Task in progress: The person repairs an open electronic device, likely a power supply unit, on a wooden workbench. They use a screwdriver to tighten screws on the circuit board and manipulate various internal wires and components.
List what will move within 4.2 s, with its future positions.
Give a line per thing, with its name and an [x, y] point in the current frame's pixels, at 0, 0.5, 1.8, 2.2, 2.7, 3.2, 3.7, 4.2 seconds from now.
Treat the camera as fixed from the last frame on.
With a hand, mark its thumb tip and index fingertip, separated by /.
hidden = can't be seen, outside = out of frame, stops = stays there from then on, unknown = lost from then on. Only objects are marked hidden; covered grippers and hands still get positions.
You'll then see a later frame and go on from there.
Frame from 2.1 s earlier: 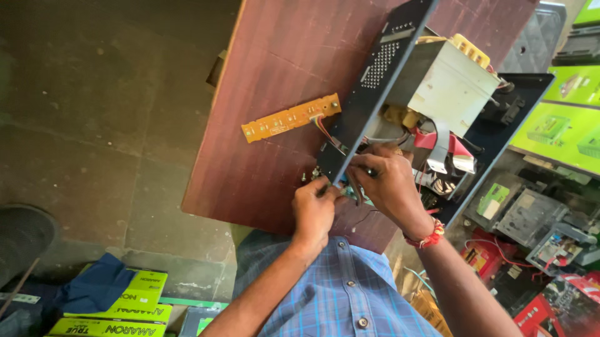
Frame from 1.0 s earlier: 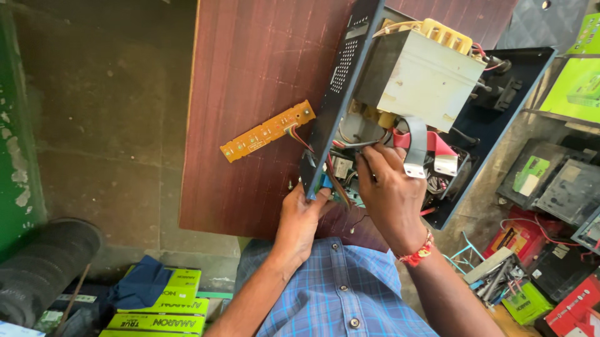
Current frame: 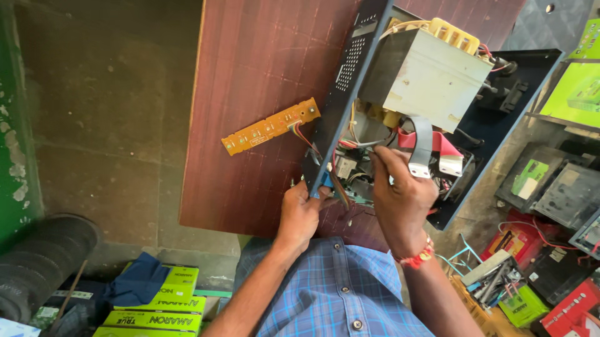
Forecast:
green circuit board with heat sinks: [362, 185] [363, 180] [354, 190] [348, 192] [340, 194] stops
right hand: [375, 154]/[379, 147] [392, 162]/[385, 153] [349, 155]/[348, 149] [344, 154]/[339, 149] stops

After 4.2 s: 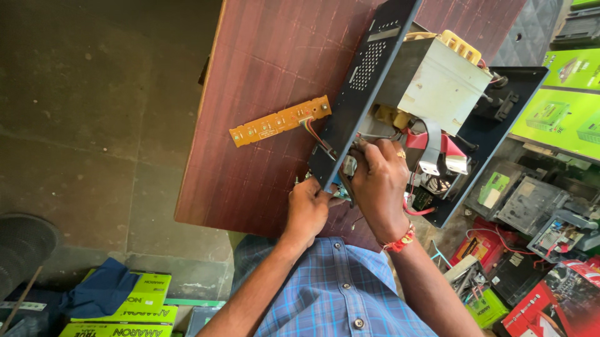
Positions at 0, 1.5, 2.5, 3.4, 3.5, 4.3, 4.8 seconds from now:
green circuit board with heat sinks: [342, 191] [343, 191] [344, 191] [340, 189] [342, 190] [360, 184] [365, 186]
right hand: [358, 152]/[357, 145] [357, 150]/[356, 143] [356, 151]/[353, 142] [353, 157]/[352, 143] [351, 157]/[351, 141] [374, 146]/[376, 140] [380, 147]/[379, 142]

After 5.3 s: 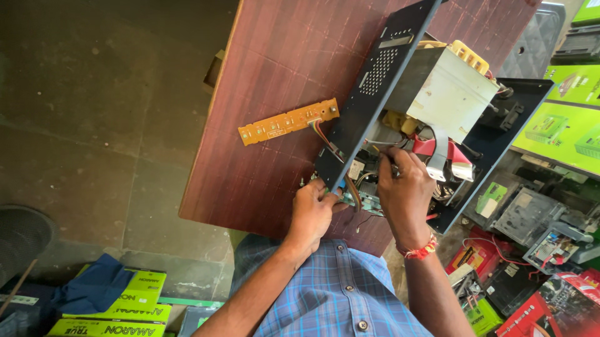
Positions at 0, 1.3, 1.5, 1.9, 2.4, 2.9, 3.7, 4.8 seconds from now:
green circuit board with heat sinks: [367, 194] [365, 191] [363, 191] [371, 179] [368, 173] [366, 182] [406, 190] [398, 184]
thick red cable with ring terminal: [431, 217] [431, 217] [431, 217] [431, 217] [431, 217] [431, 217] [406, 217] [404, 204]
left hand: [339, 191]/[344, 186] [339, 189]/[345, 179] [339, 188]/[343, 181] [334, 179]/[337, 174] [322, 173]/[323, 169] [327, 184]/[325, 182] [381, 205]/[399, 179] [383, 187]/[396, 166]
right hand: [386, 154]/[386, 150] [373, 152]/[374, 146] [371, 154]/[373, 148] outside unknown

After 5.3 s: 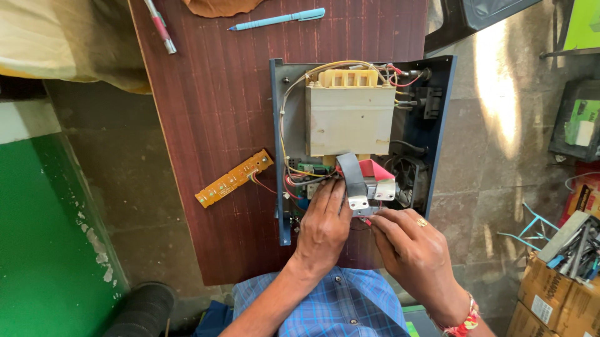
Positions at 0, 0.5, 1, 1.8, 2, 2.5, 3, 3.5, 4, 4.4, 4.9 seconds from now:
thick red cable with ring terminal: [367, 222] [366, 219] [386, 234] stops
left hand: [345, 211]/[348, 190] [344, 207]/[345, 184] [342, 210]/[344, 186] [341, 209]/[346, 185] [340, 208]/[345, 185] [341, 207]/[347, 182] [336, 203]/[344, 180] [337, 199]/[344, 176] [338, 200]/[346, 180] stops
right hand: [373, 228]/[373, 218] [371, 229]/[370, 219] [414, 199]/[412, 190] [405, 161]/[401, 162] [406, 158]/[402, 164] [386, 160]/[389, 161] [389, 158]/[394, 160] [408, 167]/[399, 155] [398, 162]/[399, 158] [390, 169]/[398, 159] [393, 161]/[395, 153]

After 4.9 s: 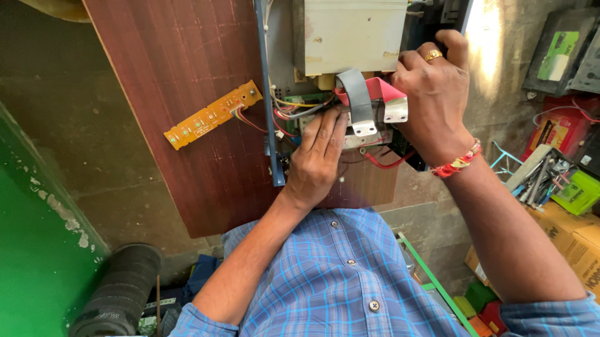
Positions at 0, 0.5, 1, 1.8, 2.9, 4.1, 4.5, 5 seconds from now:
green circuit board with heat sinks: [352, 136] [352, 137] [359, 144] [356, 115] [360, 141] [410, 159] [409, 154] [408, 162]
left hand: [335, 138]/[343, 111] [338, 147]/[347, 122] [349, 152]/[352, 146] [347, 113]/[335, 104] [351, 152]/[349, 150] [399, 165]/[395, 167] [398, 164]/[398, 164] [398, 173]/[407, 146]
right hand: [396, 87]/[399, 76] [379, 191]/[379, 182] [379, 179]/[381, 176] [381, 176]/[385, 174] [366, 191]/[369, 186] [506, 177]/[511, 172] [438, 212]/[440, 200] [430, 215]/[436, 209]

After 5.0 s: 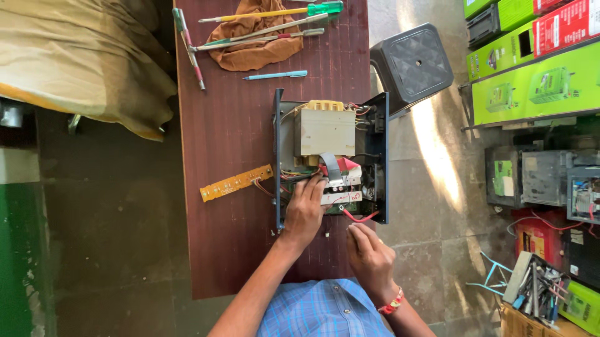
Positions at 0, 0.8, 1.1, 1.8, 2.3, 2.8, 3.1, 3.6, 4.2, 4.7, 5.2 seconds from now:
thin red-black wire with white connector: [328, 225] [330, 216] [340, 237] [331, 219] [330, 208] [331, 206] [320, 209] [311, 210] [300, 210] [301, 204] [298, 204]
left hand: [327, 206]/[324, 179] [313, 247]/[310, 236] [307, 248]/[303, 239] [305, 242]/[302, 229] [304, 236]/[301, 229] [302, 235]/[297, 224] [304, 238]/[295, 223] [305, 231]/[300, 221] [312, 225]/[310, 207] [306, 227]/[304, 205] [305, 225]/[308, 228]
right hand: [350, 232]/[352, 226] [323, 231]/[324, 226] [339, 264]/[339, 258] [334, 256]/[326, 244] [339, 243]/[334, 230] [334, 236]/[335, 228] [326, 235]/[326, 229] [316, 224]/[317, 219] [317, 223]/[316, 217] [313, 216]/[313, 212] [312, 213]/[312, 211]

